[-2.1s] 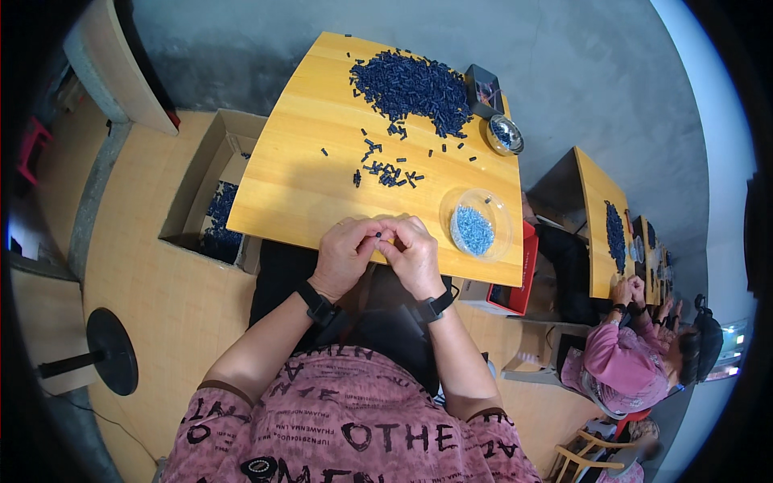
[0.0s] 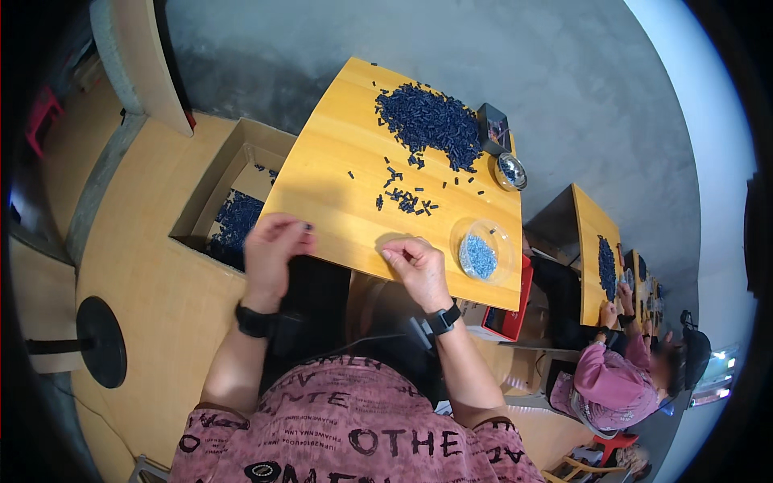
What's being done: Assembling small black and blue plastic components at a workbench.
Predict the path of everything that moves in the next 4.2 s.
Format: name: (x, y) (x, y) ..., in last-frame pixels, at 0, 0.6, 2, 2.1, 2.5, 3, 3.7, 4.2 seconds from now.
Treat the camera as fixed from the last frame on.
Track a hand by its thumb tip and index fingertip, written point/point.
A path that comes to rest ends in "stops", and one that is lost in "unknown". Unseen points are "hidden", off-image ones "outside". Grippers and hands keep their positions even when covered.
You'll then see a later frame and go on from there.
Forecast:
small black plastic piece: hidden hidden hidden hidden (415, 234) (420, 264) (452, 284) (450, 290)
tiny light blue component: hidden hidden hidden hidden hidden (488, 246) (461, 284) (456, 292)
left hand: (299, 223)/(299, 219) (248, 203)/(248, 189) (410, 211)/(413, 208) (413, 214)/(416, 209) (411, 239)/(410, 232) (413, 268)/(417, 259) (443, 289)/(450, 283) (446, 296)/(447, 292)
right hand: (386, 256)/(387, 250) (384, 224)/(382, 203) (475, 261)/(479, 254) (476, 259)/(480, 255) (478, 250)/(480, 246) (491, 252)/(492, 248) (466, 289)/(472, 281) (459, 297)/(466, 290)

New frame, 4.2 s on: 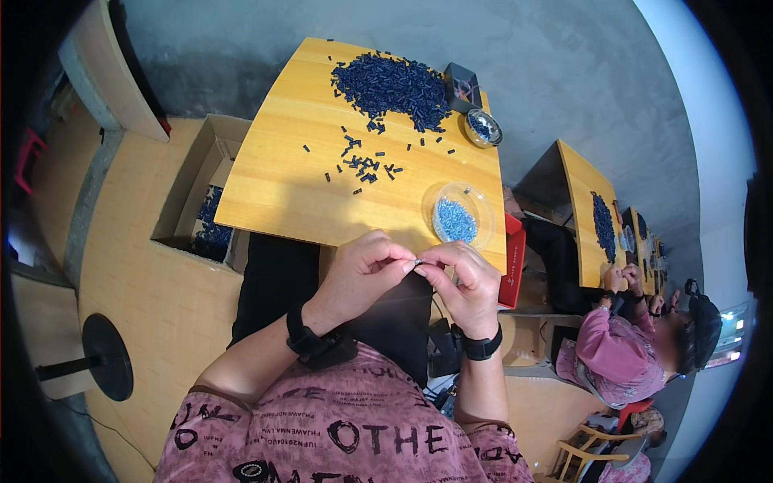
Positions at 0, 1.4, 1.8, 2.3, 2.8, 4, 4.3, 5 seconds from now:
right hand: (423, 267)/(429, 258) (423, 270)/(429, 265) (424, 273)/(431, 270) (424, 272)/(428, 267) (422, 277)/(421, 274) (463, 234)/(468, 227) (414, 273)/(415, 257) (418, 283)/(423, 271)

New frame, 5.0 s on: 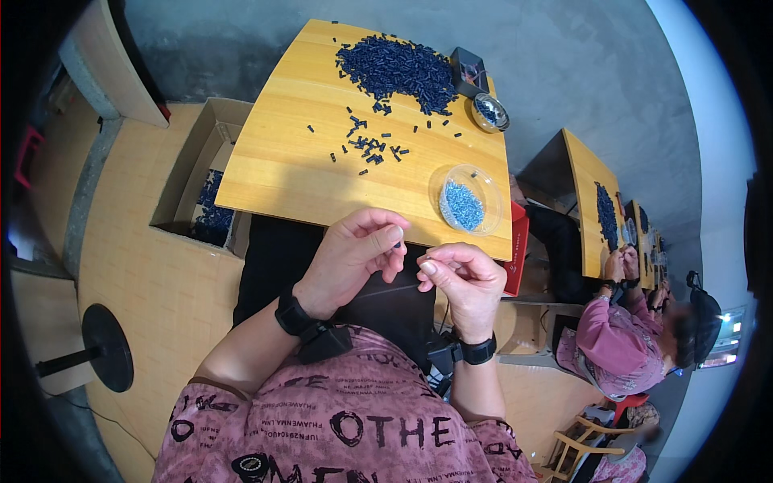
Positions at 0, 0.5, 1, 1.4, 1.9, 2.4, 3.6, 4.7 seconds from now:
small black plastic piece: (428, 254) (409, 249) (413, 249) (414, 248) (408, 256) (405, 255) (352, 213) (393, 240)
small black plastic piece: (397, 244) (403, 230) (406, 246) (405, 248) (402, 252) (401, 249) (350, 209) (380, 221)
left hand: (392, 226)/(406, 227) (392, 230)/(402, 219) (402, 254)/(411, 239) (398, 254)/(408, 228) (396, 257)/(405, 219) (393, 252)/(399, 229) (342, 208)/(347, 203) (368, 220)/(371, 209)
right hand: (427, 266)/(432, 253) (417, 261)/(417, 248) (420, 257)/(422, 245) (424, 255)/(423, 242) (415, 263)/(415, 252) (407, 266)/(411, 251) (360, 215)/(358, 206) (394, 248)/(404, 241)

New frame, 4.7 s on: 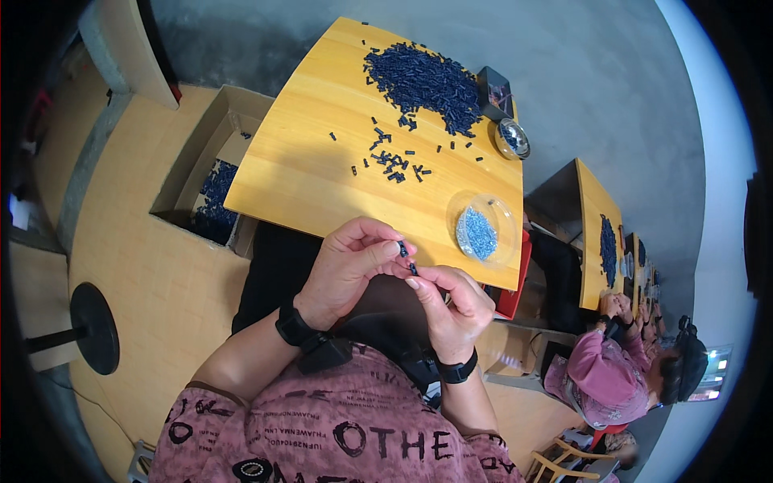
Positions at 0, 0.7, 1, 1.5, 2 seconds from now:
small black plastic piece: (413, 269) (434, 297) (436, 301) (438, 304) (433, 307)
small black plastic piece: (402, 249) (429, 280) (432, 282) (433, 289) (433, 294)
left hand: (390, 246)/(394, 235) (417, 275)/(424, 265) (421, 277)/(428, 267) (421, 282)/(428, 275) (424, 292)/(427, 286)
right hand: (414, 278)/(425, 271) (435, 306)/(448, 303) (438, 308)/(451, 306) (437, 312)/(453, 313) (434, 312)/(446, 311)

